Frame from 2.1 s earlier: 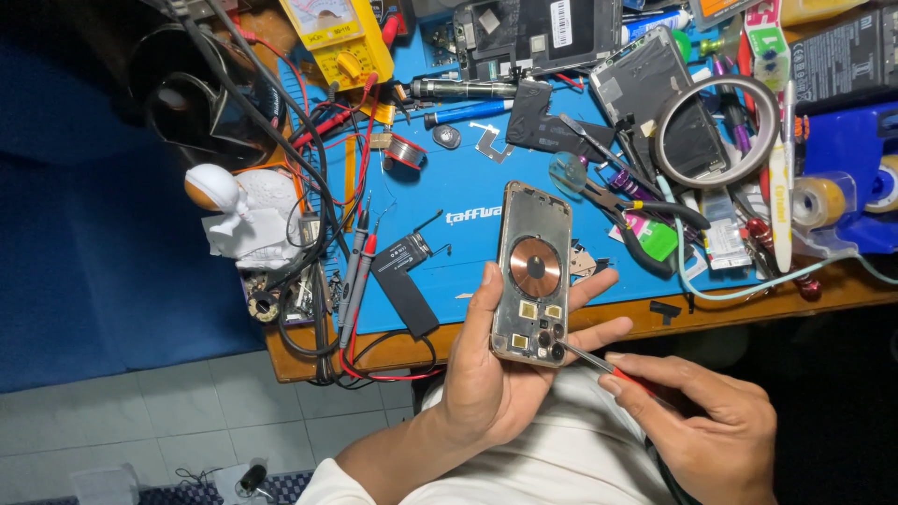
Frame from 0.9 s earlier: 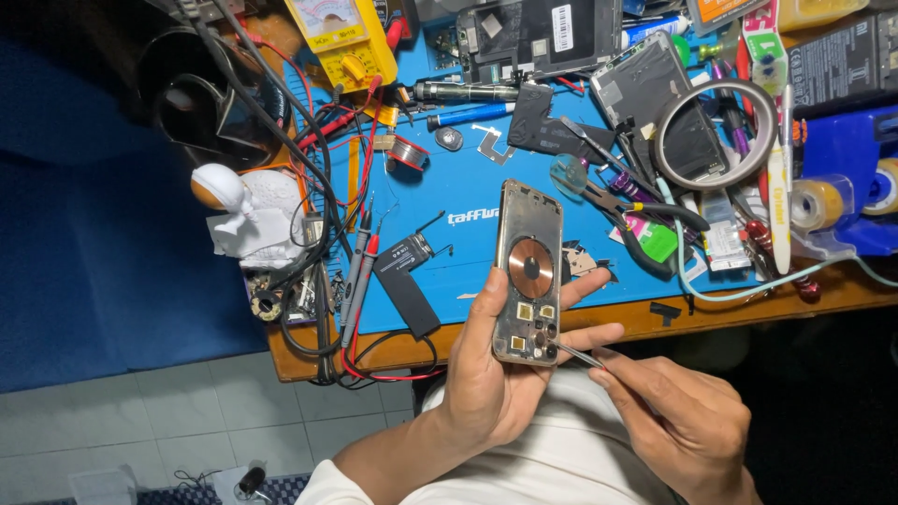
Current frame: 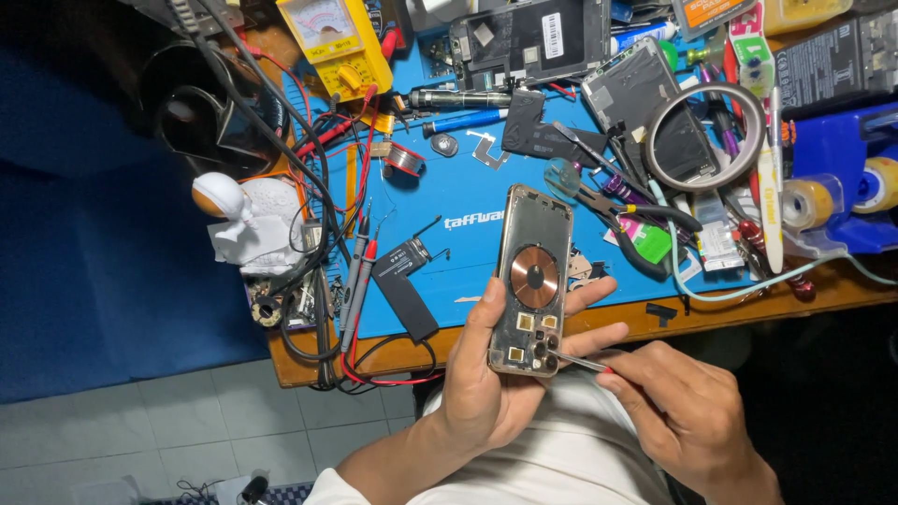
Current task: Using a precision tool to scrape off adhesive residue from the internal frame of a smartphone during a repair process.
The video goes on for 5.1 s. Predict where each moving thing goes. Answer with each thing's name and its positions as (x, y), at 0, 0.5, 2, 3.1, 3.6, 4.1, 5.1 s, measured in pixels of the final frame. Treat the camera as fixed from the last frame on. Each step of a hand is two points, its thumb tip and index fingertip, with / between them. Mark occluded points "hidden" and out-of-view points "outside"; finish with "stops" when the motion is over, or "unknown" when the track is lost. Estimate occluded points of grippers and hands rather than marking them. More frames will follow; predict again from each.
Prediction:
opened smartphone with copper charging coil: (532, 281) (536, 282) (528, 290) (533, 290) (553, 295) (512, 293) (492, 285)
red-handled precision scraper tool: (589, 366) (590, 368) (586, 364) (609, 372) (605, 352) (613, 360) hidden
left hand: (495, 281)/(557, 245) (498, 280)/(563, 252) (509, 319)/(538, 243) (531, 330)/(509, 236) (531, 327)/(536, 240) (535, 325)/(547, 247) (477, 285)/(520, 210)
right hand: (604, 382)/(606, 371) (605, 385)/(610, 372) (601, 384)/(588, 362) (583, 393)/(582, 353) (621, 372)/(603, 348) (622, 375)/(606, 358) (610, 317)/(608, 314)

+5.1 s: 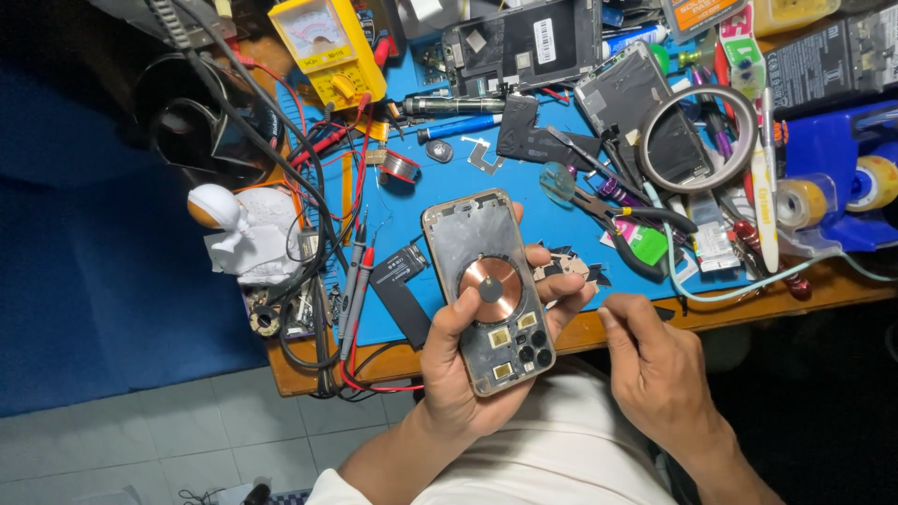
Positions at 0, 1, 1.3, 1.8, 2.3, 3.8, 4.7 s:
opened smartphone with copper charging coil: (488, 293) (475, 299) (468, 297) (470, 282) (486, 281) (507, 276) (504, 279)
left hand: (473, 294)/(515, 216) (488, 307)/(517, 258) (485, 309)/(513, 257) (479, 284)/(509, 243) (498, 283)/(523, 243) (534, 292)/(545, 270) (528, 298)/(541, 269)
right hand: (608, 320)/(605, 317) (613, 333)/(600, 333) (589, 319)/(583, 318) (584, 314)/(579, 286) (543, 346)/(577, 335) (550, 352)/(574, 328) (544, 349)/(568, 325)

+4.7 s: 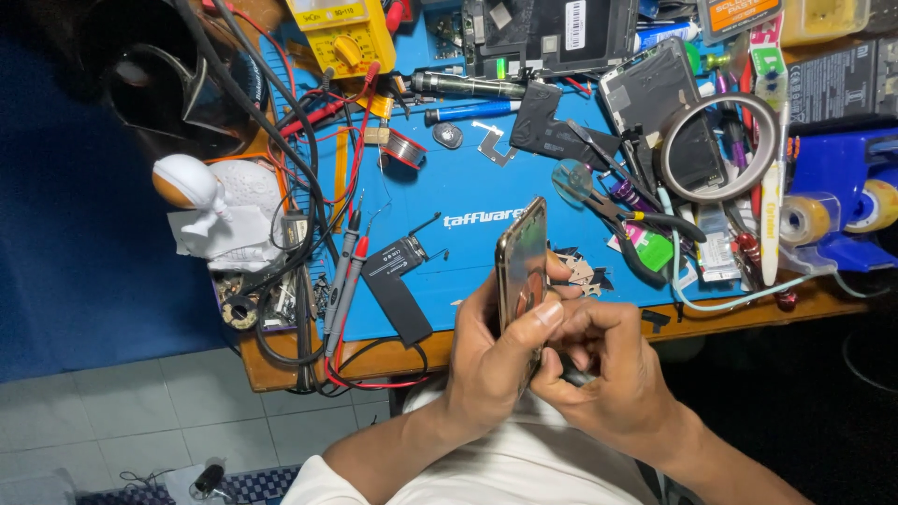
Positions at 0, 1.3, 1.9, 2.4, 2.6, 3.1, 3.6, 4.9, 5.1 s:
opened smartphone with copper charging coil: (523, 283) (530, 335) (536, 333) (531, 315) (541, 329) (535, 325) (531, 321) (513, 224) (520, 222)
left hand: (552, 308)/(561, 275) (563, 385)/(542, 271) (566, 373)/(547, 266) (561, 355)/(573, 303) (572, 369)/(553, 264) (567, 366)/(566, 275) (563, 363)/(567, 279) (551, 263)/(563, 216) (557, 261)/(570, 228)
right hand: (548, 352)/(577, 331) (550, 358)/(590, 314) (544, 368)/(588, 319) (537, 374)/(582, 325) (544, 373)/(588, 329) (540, 374)/(585, 326) (536, 376)/(581, 327) (525, 308)/(570, 256) (532, 301)/(568, 245)

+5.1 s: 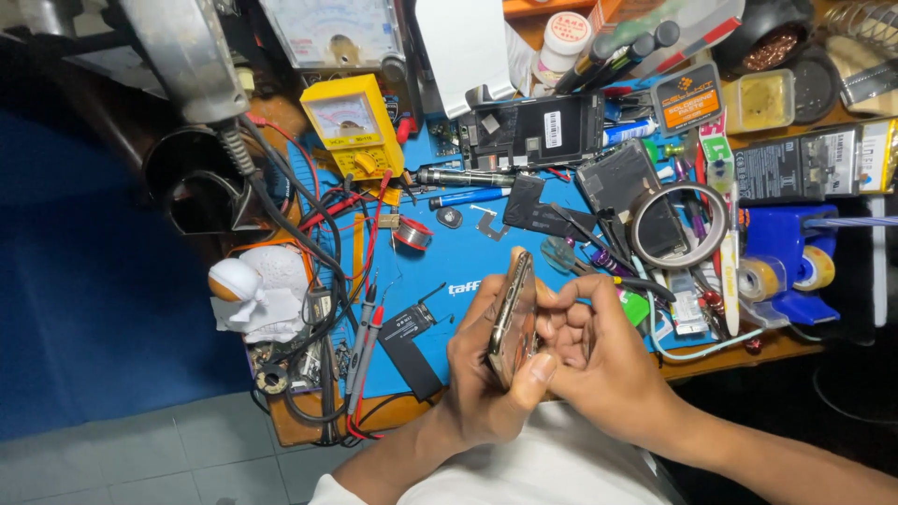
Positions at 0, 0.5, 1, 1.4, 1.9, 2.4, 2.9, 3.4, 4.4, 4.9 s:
opened smartphone with copper charging coil: (514, 318) (523, 317) (523, 315) (509, 303) (494, 294) (501, 317) (530, 338) (534, 339) (550, 352) (547, 349)
red-handled precision scraper tool: hidden hidden (584, 401) (589, 400) (597, 399) (599, 417) hidden hidden hidden hidden
left hand: (544, 356)/(554, 319) (554, 356)/(559, 289) (555, 354)/(562, 291) (535, 310)/(547, 281) (486, 270)/(532, 272) (472, 270)/(518, 279) (494, 281)/(553, 302) (498, 279)/(560, 304) (515, 284)/(576, 320) (501, 289)/(571, 307)
right hand: (529, 362)/(557, 310) (535, 359)/(558, 307) (539, 353)/(558, 306) (546, 354)/(559, 307) (557, 346)/(555, 302) (565, 373)/(559, 340) (596, 393)/(599, 369) (589, 410)/(606, 397) (606, 435)/(629, 417) (609, 434)/(619, 403)

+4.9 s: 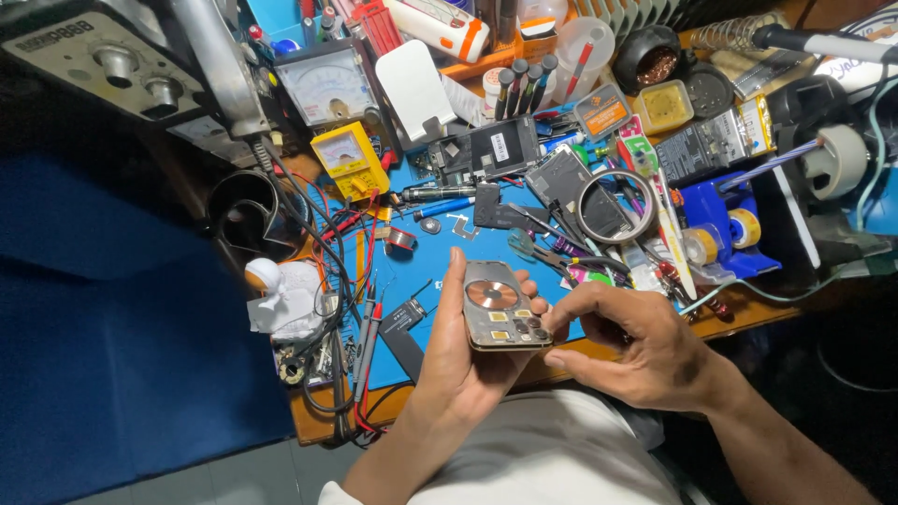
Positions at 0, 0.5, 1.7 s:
opened smartphone with copper charging coil: (501, 304) (483, 295) (417, 302)
left hand: (452, 253)/(520, 272) (423, 247)/(493, 259) (373, 284)/(428, 239)
right hand: (551, 360)/(552, 328) (543, 346)/(527, 331) (555, 299)/(517, 264)

